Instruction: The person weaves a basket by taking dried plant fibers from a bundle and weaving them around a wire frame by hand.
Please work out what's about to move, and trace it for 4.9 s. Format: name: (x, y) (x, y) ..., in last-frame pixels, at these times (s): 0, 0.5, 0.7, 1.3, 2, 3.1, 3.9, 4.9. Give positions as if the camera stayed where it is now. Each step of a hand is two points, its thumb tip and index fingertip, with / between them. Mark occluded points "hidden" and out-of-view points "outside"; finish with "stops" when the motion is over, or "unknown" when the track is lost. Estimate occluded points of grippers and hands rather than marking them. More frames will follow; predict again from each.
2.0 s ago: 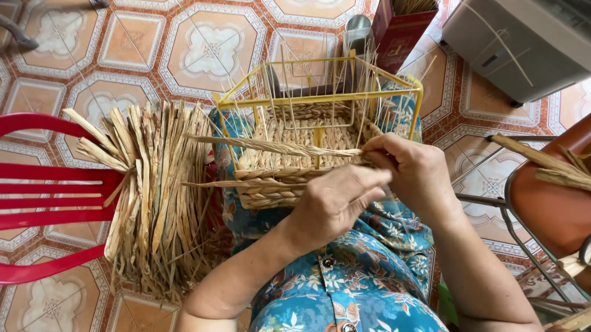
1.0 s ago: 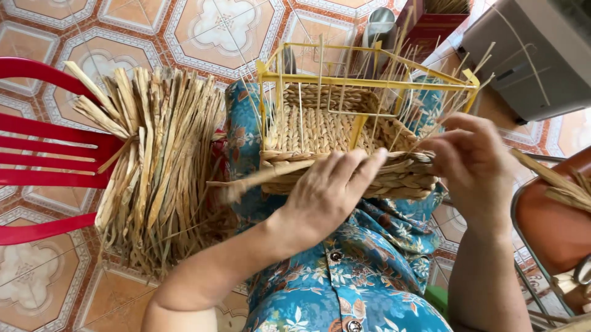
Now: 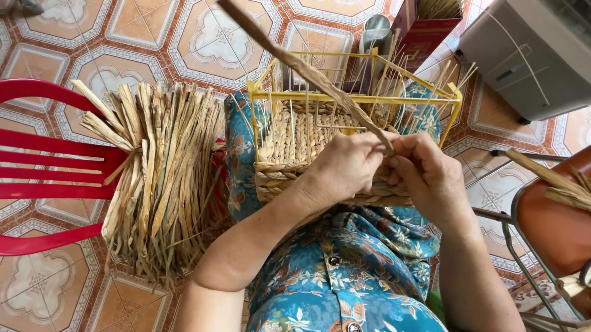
woven basket with yellow wire frame: (346, 129) (345, 130) (347, 132) (350, 135) (372, 137) (352, 132) stops
dried fiber strand: hidden hidden hidden hidden (164, 174) (266, 201) (279, 171) (253, 171)
left hand: (380, 152)/(390, 144) (382, 156)/(382, 142) (386, 162)/(382, 160) (309, 174)/(302, 171) (183, 153)/(179, 156) (365, 210)/(368, 185) (376, 173)/(377, 156) (342, 170)/(340, 170)
right hand: (395, 159)/(395, 154) (395, 153)/(396, 148) (395, 153)/(396, 148) (390, 154)/(396, 147) (495, 182)/(483, 178) (408, 197)/(402, 183) (396, 187)/(404, 183) (383, 172)/(384, 157)

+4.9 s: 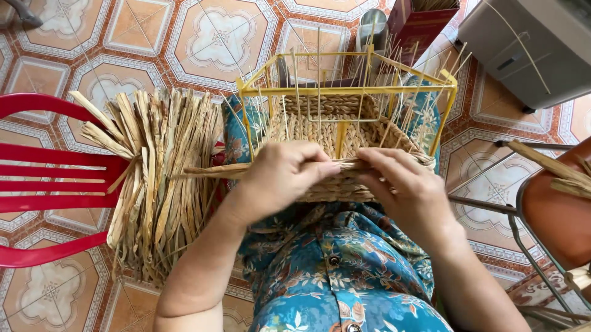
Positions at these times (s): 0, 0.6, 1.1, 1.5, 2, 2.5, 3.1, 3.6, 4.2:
woven basket with yellow wire frame: (340, 127) (345, 129) (344, 126) (344, 127) (344, 127) (349, 129) (347, 131) (352, 129) (353, 132)
dried fiber strand: (245, 172) (250, 190) (244, 201) (229, 191) (291, 101) (308, 73) (392, 132) (306, 169) (286, 174)
left hand: (335, 167)/(334, 167) (368, 158)/(363, 156) (332, 191)/(336, 154) (319, 177)/(319, 162) (333, 184)/(331, 173) (339, 151)/(337, 150) (304, 166)/(300, 157) (279, 173)/(277, 158) (207, 194)/(221, 204)
right hand: (376, 168)/(376, 152) (373, 153)/(372, 145) (364, 151)/(365, 147) (354, 171)/(351, 151) (353, 155)/(367, 140) (353, 172)/(347, 149) (349, 170)/(346, 149) (428, 158)/(439, 144) (435, 156)/(458, 133)

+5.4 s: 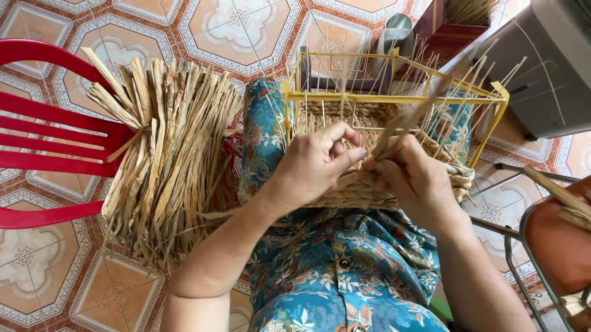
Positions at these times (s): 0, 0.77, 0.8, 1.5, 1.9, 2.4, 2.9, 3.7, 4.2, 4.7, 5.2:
woven basket with yellow wire frame: (383, 134) (386, 129) stops
dried fiber strand: (249, 208) (308, 155) (276, 142) (279, 158) (271, 105) (251, 144) (307, 182) (313, 141) (278, 147) (300, 193) (313, 178)
left hand: (355, 153)/(357, 148) (358, 189)/(357, 173) (347, 178)/(344, 160) (296, 197)/(314, 179) (331, 165)/(333, 149) (311, 175)/(307, 116) (323, 198)/(305, 164) (323, 153)/(317, 166) (333, 179)/(332, 169) (285, 166)/(277, 163) (307, 187)/(304, 167)
right hand: (379, 163)/(378, 154) (366, 158)/(361, 148) (364, 159)/(358, 149) (353, 180)/(349, 151) (351, 162)/(351, 154) (344, 159)/(345, 152) (345, 154)/(352, 150) (343, 161)/(343, 149) (337, 154)/(340, 151) (334, 160)/(335, 150) (341, 153)/(349, 138)

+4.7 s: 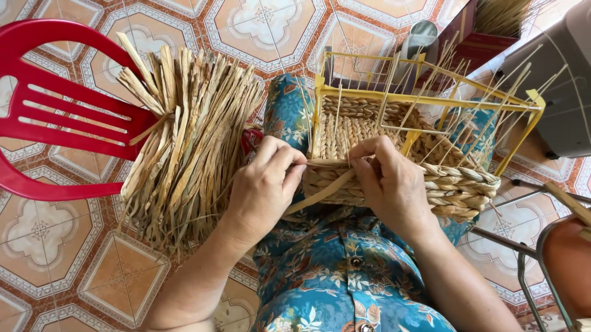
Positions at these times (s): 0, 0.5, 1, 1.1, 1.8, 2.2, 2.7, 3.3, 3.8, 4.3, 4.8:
dried fiber strand: (319, 194) (332, 180) (280, 123) (282, 110) (309, 160) (311, 163) (297, 170) (303, 172) (287, 177) stops
long pale dried fiber strand: hidden hidden hidden hidden hidden hidden hidden hidden (182, 122) (178, 133) (301, 133)
left hand: (306, 166)/(299, 162) (326, 188)/(324, 168) (312, 181)/(307, 158) (317, 170)/(319, 150) (310, 167)/(296, 148) (319, 196)/(297, 168) (290, 139)/(302, 140) (303, 145)/(307, 139) (186, 120)/(187, 119) (190, 129)/(185, 131) (228, 175)/(232, 175)
right hand: (356, 163)/(358, 154) (364, 158)/(373, 143) (332, 162)/(335, 154) (335, 159)/(338, 151) (333, 159)/(330, 151) (357, 144)/(357, 137) (328, 156)/(335, 143) (321, 163)/(319, 153) (437, 181)/(432, 170) (438, 190)/(432, 184) (349, 193)/(342, 155)

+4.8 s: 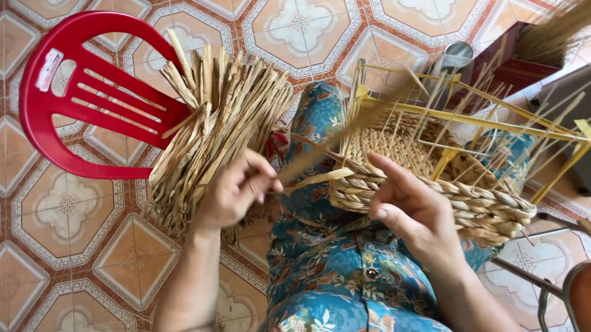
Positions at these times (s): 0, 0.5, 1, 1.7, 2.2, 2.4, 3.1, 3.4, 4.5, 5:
woven basket with yellow wire frame: (448, 161) (452, 161) (453, 156) (450, 157) (450, 158) (451, 160) (408, 153) (394, 156) (380, 151) (386, 148)
long pale dried fiber strand: (337, 138) (256, 212) (259, 174) (333, 163) (336, 164) (335, 165) (412, 249) (404, 249) (412, 248) (410, 245)
left hand: (262, 172)/(265, 172) (344, 201)/(343, 178) (335, 158)/(329, 145) (337, 177)/(323, 161) (336, 163)/(337, 154) (338, 162)/(335, 162) (308, 111)/(308, 105) (309, 128)/(303, 117) (487, 187)/(486, 187) (512, 188)/(520, 173)
right hand: (382, 203)/(378, 164) (331, 211)/(329, 205) (358, 159)/(365, 150) (364, 168)/(363, 148) (357, 166)/(359, 151) (340, 163)/(352, 155) (543, 191)/(552, 187) (501, 198)/(506, 184) (497, 194)/(499, 191) (493, 185)/(495, 182)

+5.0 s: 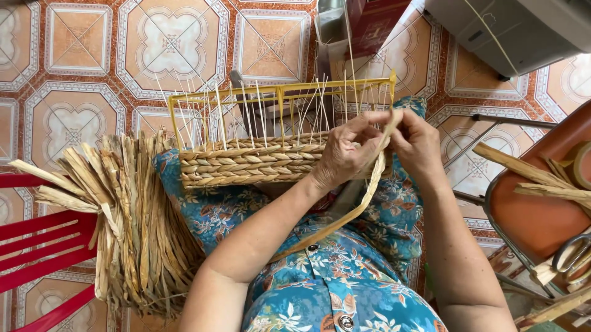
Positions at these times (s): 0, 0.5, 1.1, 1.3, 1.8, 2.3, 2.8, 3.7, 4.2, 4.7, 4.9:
woven basket with yellow wire frame: (284, 136) (287, 137) (300, 145) (303, 148) (317, 147) (312, 151) (304, 147) (294, 147) stops
long pale dried fiber strand: (344, 221) (340, 222) (346, 231) (347, 239) (347, 246) (345, 245) (350, 242) (368, 236) (368, 232) (356, 155) (358, 147)
brownish dried fiber strand: hidden hidden hidden hidden (119, 202) (78, 223) (67, 163) (303, 177) (292, 179) (251, 182) (254, 184)
left hand: (387, 137)/(388, 117) (324, 148)/(324, 144) (196, 171)/(204, 166) (199, 189)/(205, 179) (119, 185)/(114, 188) (41, 172)/(40, 172) (15, 103)/(35, 86) (391, 159)/(387, 152) (380, 180)/(381, 149) (346, 154)/(345, 154) (363, 161)/(356, 157)
right hand: (387, 126)/(387, 122) (381, 135)/(379, 130) (395, 142)/(397, 146) (403, 153)/(405, 156) (407, 157)/(409, 160) (402, 155)/(403, 155) (408, 149)/(411, 144) (403, 170)/(407, 166) (391, 137)/(393, 134) (373, 162)/(371, 145) (372, 156)/(375, 146)

